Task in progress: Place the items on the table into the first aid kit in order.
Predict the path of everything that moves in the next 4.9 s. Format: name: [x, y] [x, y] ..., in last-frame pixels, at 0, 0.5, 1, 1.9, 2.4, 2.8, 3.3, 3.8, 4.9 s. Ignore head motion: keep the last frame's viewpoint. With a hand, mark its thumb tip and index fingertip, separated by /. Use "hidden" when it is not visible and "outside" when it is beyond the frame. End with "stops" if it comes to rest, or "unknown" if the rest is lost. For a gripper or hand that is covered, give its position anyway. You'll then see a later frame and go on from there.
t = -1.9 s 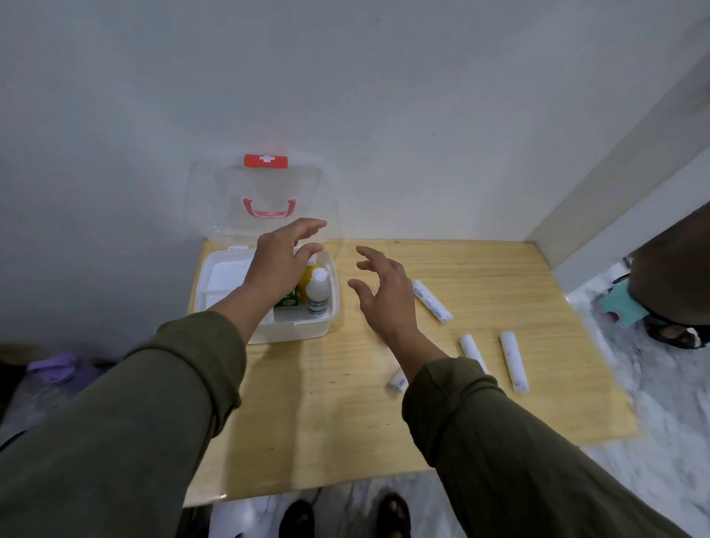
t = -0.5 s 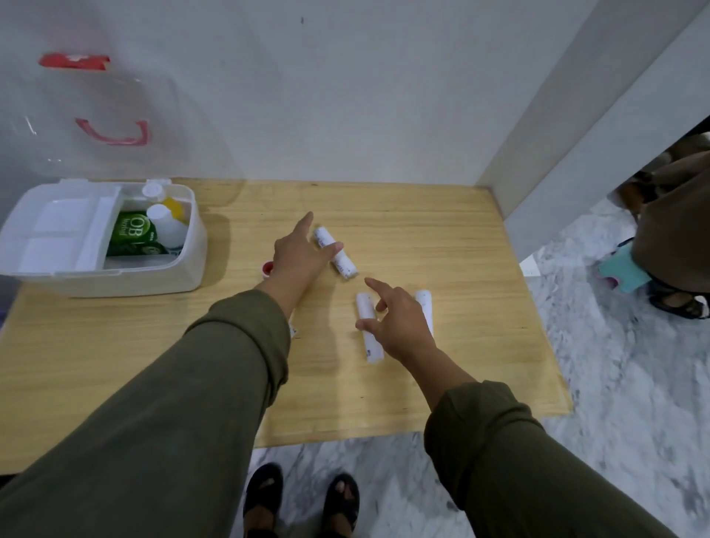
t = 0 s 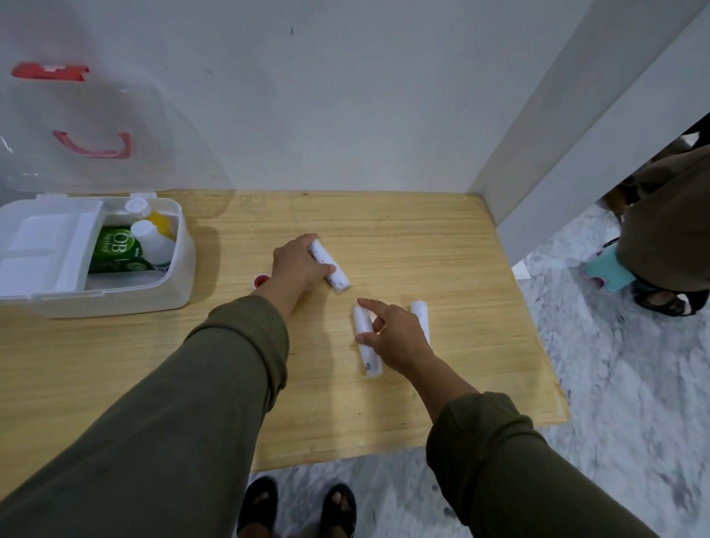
white wrapped bandage roll: [330, 265] [333, 263] [275, 224] [75, 241] [107, 252] [119, 258] [123, 263] [132, 264] hidden
white wrapped bandage roll: [366, 341] [368, 329] [339, 263] [91, 241] [99, 244] [118, 256] [128, 262] [147, 268] hidden
left hand: [336, 265]/[313, 235] [337, 262]/[328, 233] [276, 210]/[281, 181] [79, 234]/[86, 206] [112, 247]/[125, 226] [122, 257]/[132, 238] [127, 262]/[135, 244] [132, 273]/[144, 253] [165, 262]/[175, 226]
right hand: [357, 332]/[359, 295] [362, 319]/[367, 292] [337, 244]/[345, 218] [113, 228]/[119, 204] [117, 238]/[124, 214] [130, 256]/[135, 236] [132, 268]/[134, 250] [147, 266]/[158, 263] [205, 281]/[227, 244]

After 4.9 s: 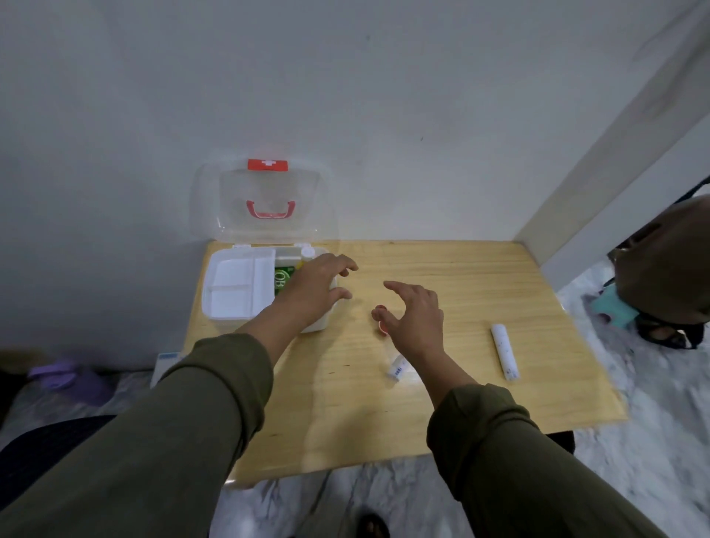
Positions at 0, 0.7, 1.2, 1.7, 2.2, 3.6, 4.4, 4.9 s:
red and white tape roll: [381, 313] [381, 313] [379, 311] [395, 252] [237, 224] hidden [227, 264] [227, 264]
red and white tape roll: [383, 327] [383, 327] [387, 326] [417, 263] [279, 233] [241, 275] stops
small white labelled packet: [398, 368] [398, 368] [398, 368] [398, 368] [398, 368] [398, 368] [398, 368] [414, 366]
left hand: [351, 292]/[355, 267] [376, 318]/[386, 293] [378, 318]/[384, 306] [394, 264]/[398, 244] [237, 238]/[238, 213] [231, 248]/[236, 225] [388, 382]/[400, 329] [417, 380]/[420, 349]
right hand: [376, 305]/[385, 280] [384, 336]/[392, 315] [385, 331]/[389, 317] [413, 269]/[420, 256] [273, 237]/[283, 220] [266, 258]/[276, 233] [430, 370]/[439, 334] [481, 374]/[492, 339]

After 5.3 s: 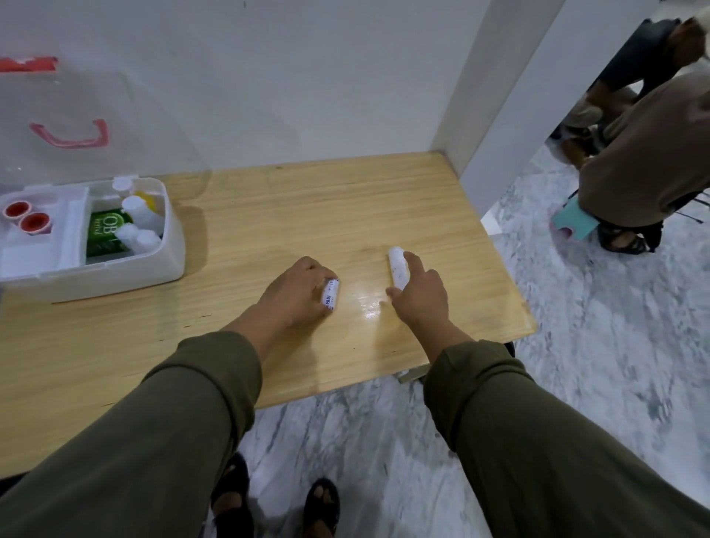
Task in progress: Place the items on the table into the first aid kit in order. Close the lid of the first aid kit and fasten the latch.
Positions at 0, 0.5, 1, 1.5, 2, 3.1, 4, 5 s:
white wrapped bandage roll: [399, 271] [386, 274] [345, 247] [160, 185] [39, 214] [35, 224] stops
small white labelled packet: [330, 293] [330, 293] [281, 276] [81, 231] outside [10, 257] [10, 257] hidden
clear first aid kit lid with red handle: [64, 126] [64, 126] [64, 126] [64, 126] [64, 126] [64, 126] [48, 116] [68, 227]
left hand: [331, 306]/[337, 273] [330, 305]/[334, 272] [280, 290]/[285, 253] [81, 251]/[77, 195] outside outside outside outside
right hand: [388, 287]/[408, 253] [393, 297]/[410, 258] [356, 275]/[365, 243] [167, 215]/[177, 156] [32, 238]/[51, 185] [39, 153]/[75, 123] [69, 78]/[103, 44] [88, 265]/[106, 207]

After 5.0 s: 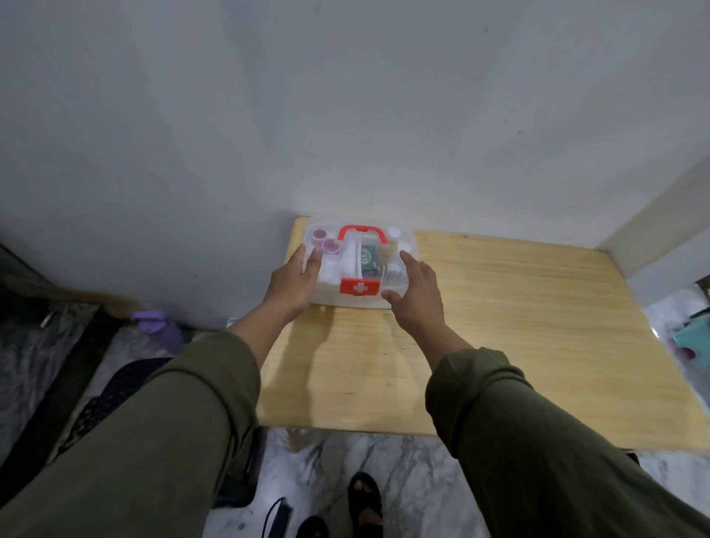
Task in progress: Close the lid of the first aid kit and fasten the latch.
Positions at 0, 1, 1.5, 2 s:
clear first aid kit lid with red handle: [359, 255] [358, 254] [365, 233] [366, 216]
left hand: [319, 249]/[304, 244] [329, 277]/[326, 246] [337, 251]/[336, 223] [340, 231]/[336, 203]
right hand: [385, 287]/[404, 250] [362, 287]/[368, 242] [381, 267]/[380, 225] [381, 244]/[380, 205]

